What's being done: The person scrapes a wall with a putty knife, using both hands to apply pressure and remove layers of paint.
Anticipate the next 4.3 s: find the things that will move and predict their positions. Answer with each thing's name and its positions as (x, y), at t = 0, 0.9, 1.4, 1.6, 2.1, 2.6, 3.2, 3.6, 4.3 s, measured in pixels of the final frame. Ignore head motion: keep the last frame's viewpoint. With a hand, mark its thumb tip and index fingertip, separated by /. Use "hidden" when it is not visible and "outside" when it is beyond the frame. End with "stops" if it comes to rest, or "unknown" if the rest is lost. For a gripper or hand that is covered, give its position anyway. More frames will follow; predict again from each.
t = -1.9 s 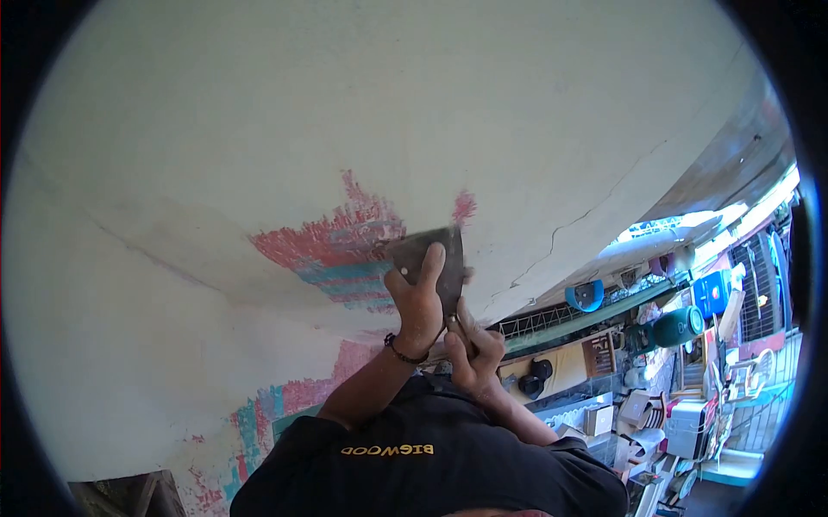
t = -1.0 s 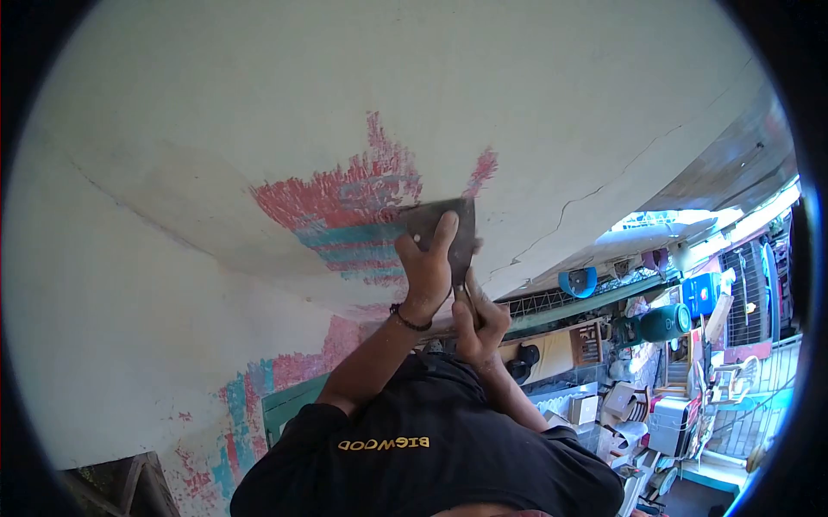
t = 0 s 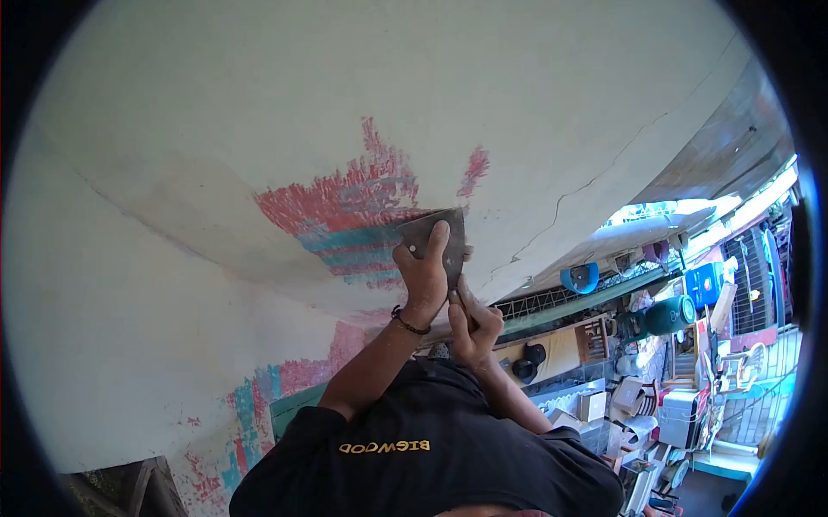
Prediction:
metal putty knife: (453, 262) (456, 262) (456, 257) (459, 253) (457, 257) (447, 262) (421, 313) (392, 318) (358, 309)
left hand: (439, 220)/(445, 227) (445, 217)/(450, 222) (445, 223)/(449, 226) (446, 209)/(447, 210) (446, 220)/(448, 220) (438, 222)/(443, 222) (406, 294)/(411, 299) (365, 303)/(375, 308) (310, 298)/(337, 295)
right hand: (457, 307)/(464, 277) (463, 309)/(467, 278) (458, 311)/(465, 277) (463, 302)/(470, 268) (459, 312)/(467, 278) (455, 307)/(458, 278) (441, 340)/(443, 319) (422, 327)/(417, 316) (382, 323)/(382, 316)

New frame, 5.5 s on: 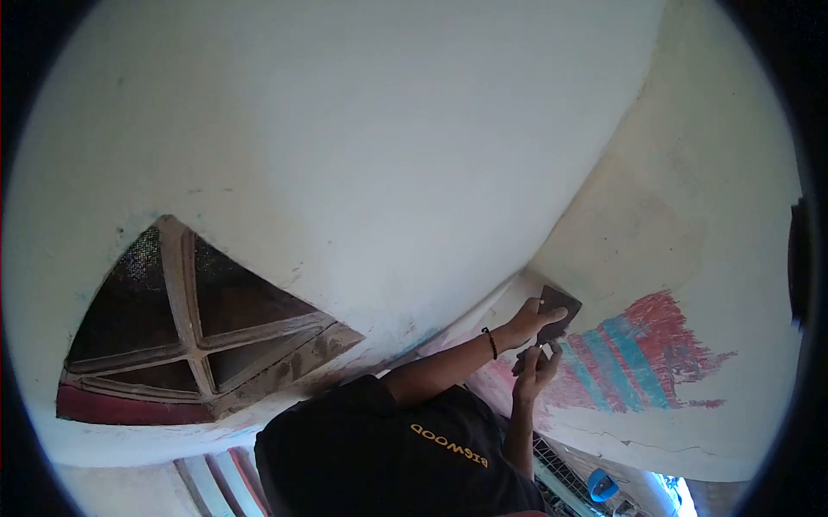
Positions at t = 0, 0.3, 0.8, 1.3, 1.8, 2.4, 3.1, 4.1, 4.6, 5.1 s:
metal putty knife: (551, 328) (549, 342) (545, 340) (532, 348) (531, 346) (547, 341) (535, 353) (532, 349) stops
left hand: (564, 312)/(563, 313) (559, 325)/(559, 330) (562, 322)/(558, 324) (547, 330)/(539, 331) (545, 331)/(536, 330) (563, 328)/(558, 325) (552, 337)/(548, 333) (548, 330)/(545, 327) stops
right hand: (536, 347)/(545, 340) (526, 358)/(545, 353) (527, 357)/(541, 355) (518, 356)/(506, 363) (520, 348)/(500, 368) (537, 339)/(517, 360) (524, 364)/(514, 373) (521, 366)/(530, 362) (520, 360)/(517, 363) (517, 350)/(505, 362)

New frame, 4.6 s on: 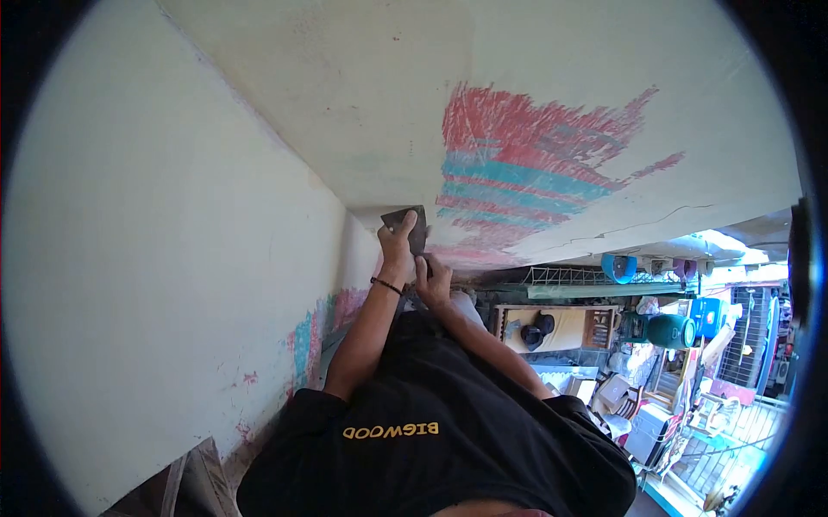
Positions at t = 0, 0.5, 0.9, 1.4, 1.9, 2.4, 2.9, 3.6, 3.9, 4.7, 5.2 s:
metal putty knife: (417, 240) (416, 238) (417, 238) (420, 236) (423, 237) (425, 236) (429, 235) (429, 230) (429, 232) (453, 223) (442, 221)
left hand: (413, 214)/(408, 212) (417, 212)/(409, 211) (413, 212)/(410, 213) (416, 208)/(411, 208) (417, 213)/(412, 212) (419, 211)/(415, 212) (420, 206)/(417, 210) (424, 208)/(422, 212) (419, 205)/(420, 209) (433, 197)/(441, 191) (433, 189)/(437, 184)
right hand: (419, 258)/(421, 262) (412, 250)/(414, 266) (413, 251)/(416, 269) (414, 247)/(419, 267) (423, 248)/(426, 269) (425, 249)/(432, 269) (427, 245)/(435, 263) (426, 243)/(433, 262) (424, 243)/(430, 260) (461, 264)/(470, 231) (456, 269)/(458, 228)

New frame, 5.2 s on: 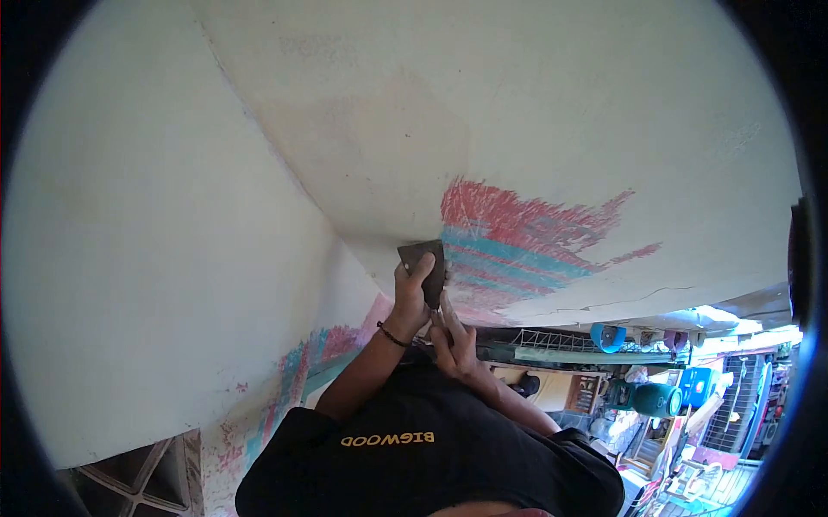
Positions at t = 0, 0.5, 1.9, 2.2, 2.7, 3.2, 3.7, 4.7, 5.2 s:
metal putty knife: (433, 283) (429, 277) (422, 279) (425, 280) (423, 268) (420, 257) (423, 277) stops
left hand: (429, 254)/(434, 249) (429, 239)/(428, 236) (417, 245)/(421, 245) (420, 249)/(423, 247) (415, 222)/(420, 225) (411, 213)/(420, 218) (416, 239)/(419, 240) stops
right hand: (439, 327)/(446, 291) (429, 326)/(443, 284) (421, 327)/(434, 293) (425, 330)/(436, 297) (426, 313)/(438, 279) (421, 306)/(434, 270) (421, 321)/(438, 285) (424, 319)/(440, 283) (417, 324)/(435, 288)

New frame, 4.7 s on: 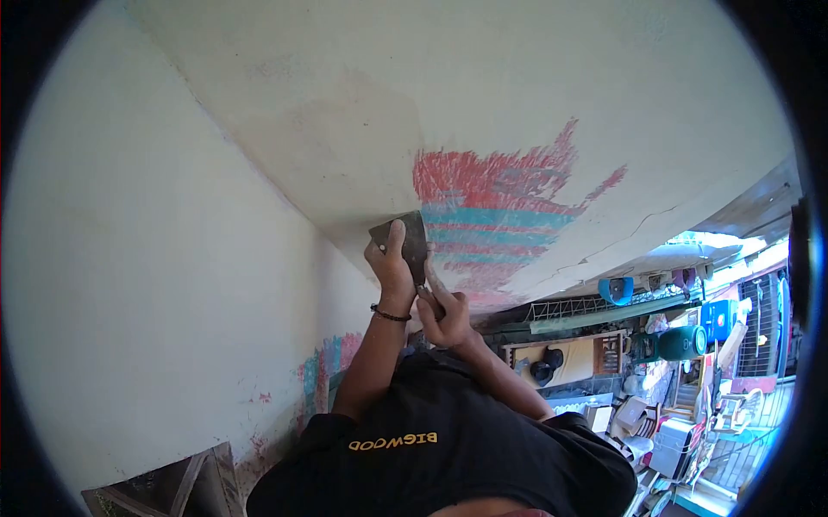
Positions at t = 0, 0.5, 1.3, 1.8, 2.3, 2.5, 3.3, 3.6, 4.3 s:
metal putty knife: (415, 258) (414, 259) (415, 260) (412, 258) (413, 261) (413, 240) (408, 230) (412, 240) (419, 256)
left hand: (398, 221)/(403, 221) (395, 227)/(400, 225) (394, 225)/(399, 222) (395, 221)/(403, 222) (392, 224)/(398, 222) (390, 207)/(398, 204) (379, 189)/(388, 190) (385, 205)/(395, 206) (394, 221)/(401, 221)
right hand: (425, 299)/(432, 261) (420, 305)/(428, 266) (424, 299)/(432, 263) (420, 304)/(428, 265) (423, 303)/(431, 267) (425, 290)/(431, 252) (422, 273)/(424, 238) (428, 291)/(432, 253) (431, 297)/(432, 266)

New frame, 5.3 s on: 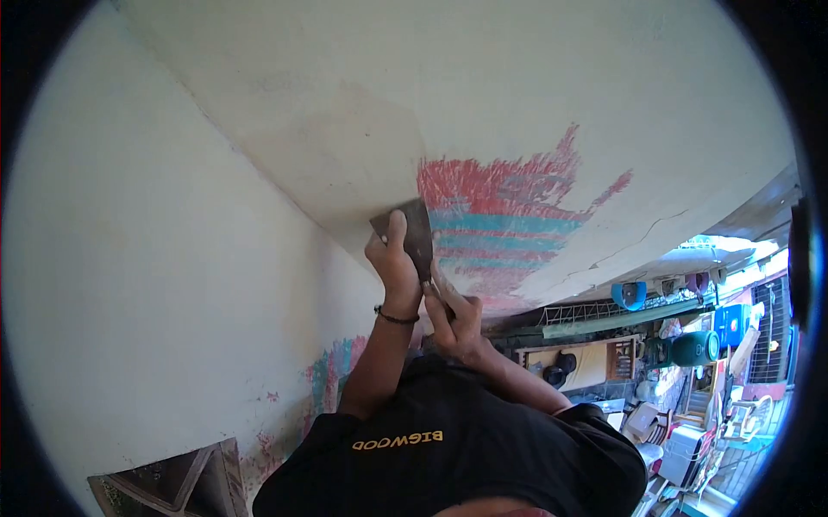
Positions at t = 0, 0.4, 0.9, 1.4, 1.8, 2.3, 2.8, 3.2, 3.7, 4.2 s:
left hand: (396, 215)/(405, 215) (402, 223)/(409, 225) (398, 213)/(407, 212) (388, 195)/(404, 201) (396, 216)/(406, 219) (395, 214)/(404, 212) (391, 217)/(404, 218) (389, 216)/(398, 217) (387, 217)/(396, 216) (382, 204)/(392, 204)
right hand: (433, 298)/(437, 266) (438, 301)/(439, 270) (436, 298)/(439, 265) (431, 292)/(432, 255) (435, 299)/(435, 265) (435, 299)/(433, 267) (426, 306)/(427, 273) (425, 301)/(427, 269) (421, 300)/(426, 267) (426, 288)/(427, 252)

